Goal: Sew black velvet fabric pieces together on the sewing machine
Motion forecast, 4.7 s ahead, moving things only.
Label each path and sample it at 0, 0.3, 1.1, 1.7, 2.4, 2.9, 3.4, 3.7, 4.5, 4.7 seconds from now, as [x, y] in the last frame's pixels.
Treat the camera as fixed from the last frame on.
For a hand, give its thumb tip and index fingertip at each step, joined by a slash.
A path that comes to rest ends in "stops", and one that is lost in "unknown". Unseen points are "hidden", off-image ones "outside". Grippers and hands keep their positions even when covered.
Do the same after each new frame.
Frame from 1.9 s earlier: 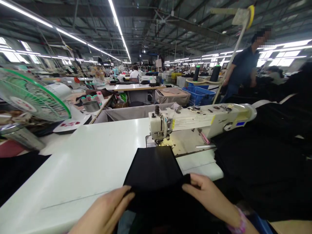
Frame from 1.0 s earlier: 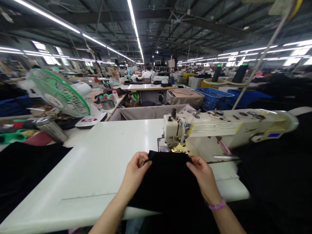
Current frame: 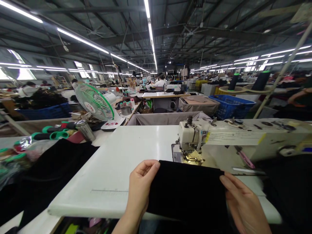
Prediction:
black velvet fabric piece: [188, 195] [188, 193] [172, 182] [176, 190] [179, 181] [176, 161] [174, 145] [172, 139] [156, 143] [163, 145]
black velvet fabric piece: hidden hidden hidden hidden hidden hidden hidden hidden outside [304, 208]
left hand: [160, 164]/[158, 166] [158, 164]/[151, 163] [164, 144]/[162, 143] [181, 157]/[183, 157] [183, 156]/[182, 150] [183, 194]/[193, 191] [185, 167]/[188, 166] [183, 158]/[186, 157] [170, 160]/[172, 152] [190, 191]/[196, 170]
right hand: [222, 177]/[221, 172] [216, 174]/[215, 172] [202, 202]/[202, 196] [208, 220]/[197, 216] [208, 213]/[197, 206] [205, 198]/[192, 188] [195, 171]/[186, 166] [193, 164]/[186, 160] outside [301, 205]/[303, 209]

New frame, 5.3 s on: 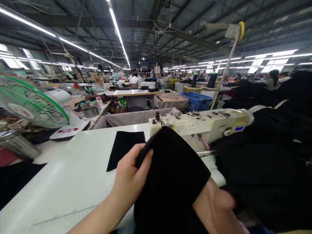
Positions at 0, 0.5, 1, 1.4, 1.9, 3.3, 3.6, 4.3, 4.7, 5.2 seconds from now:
black velvet fabric piece: [171, 182] [164, 187] [159, 191] [160, 178] [157, 182] [154, 178] [132, 188] [144, 188] [144, 185] [143, 166]

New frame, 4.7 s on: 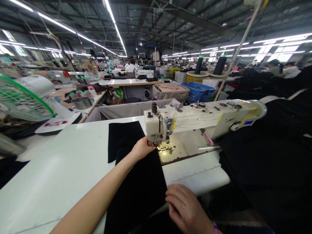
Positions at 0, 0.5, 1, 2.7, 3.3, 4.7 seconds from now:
black velvet fabric piece: [138, 190] [136, 169] [134, 148] [121, 143] stops
black velvet fabric piece: hidden hidden hidden [191, 212] [139, 208] [156, 206]
left hand: [153, 147]/[152, 146] [156, 202]/[167, 194] [154, 169]/[160, 165] [175, 190]/[181, 172] [153, 174]/[147, 180] [120, 226]/[122, 216]
right hand: [175, 202]/[165, 204] [171, 190]/[161, 189] [163, 165]/[157, 164] [192, 164]/[189, 168] [161, 203]/[175, 151] [191, 204]/[189, 207]

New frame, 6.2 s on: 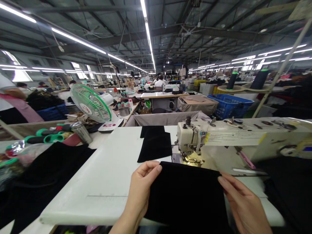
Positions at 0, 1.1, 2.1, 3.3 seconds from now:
black velvet fabric piece: [186, 196] [183, 195] [172, 190] [172, 161]
left hand: [162, 166]/[159, 167] [158, 169]/[147, 170] [180, 157]/[179, 156] [188, 191]/[193, 190]

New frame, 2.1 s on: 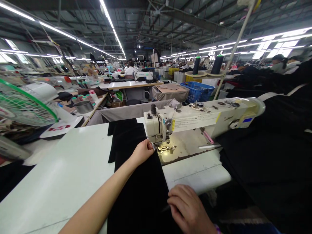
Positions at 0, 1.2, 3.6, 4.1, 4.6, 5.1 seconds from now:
black velvet fabric piece: [140, 192] [138, 161] [122, 142] stops
black velvet fabric piece: hidden hidden [195, 225] [195, 211] [172, 208] [158, 206]
left hand: [152, 151]/[151, 150] [159, 185]/[165, 181] [173, 205]/[184, 177] [136, 175]/[145, 173] unknown
right hand: [176, 202]/[169, 206] [168, 178]/[160, 178] unknown

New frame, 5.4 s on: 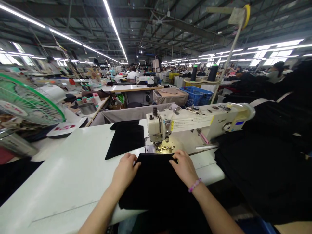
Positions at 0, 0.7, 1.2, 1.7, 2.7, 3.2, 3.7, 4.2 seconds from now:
black velvet fabric piece: [156, 182] [158, 185] [158, 186] [154, 186] [138, 190] [142, 186] [142, 183] [140, 161]
left hand: [138, 162]/[137, 164] [133, 164]/[135, 162] [130, 163]/[129, 165] [130, 163]/[122, 163] [153, 151]/[152, 150] [153, 150]/[152, 149] [153, 148]/[153, 144] [158, 179]/[164, 174]
right hand: [171, 160]/[172, 161] [182, 162]/[182, 160] [185, 161]/[186, 158] [182, 160]/[182, 160] [170, 204]/[164, 206] [175, 194]/[167, 195] [174, 194]/[165, 193] [167, 174]/[160, 173]

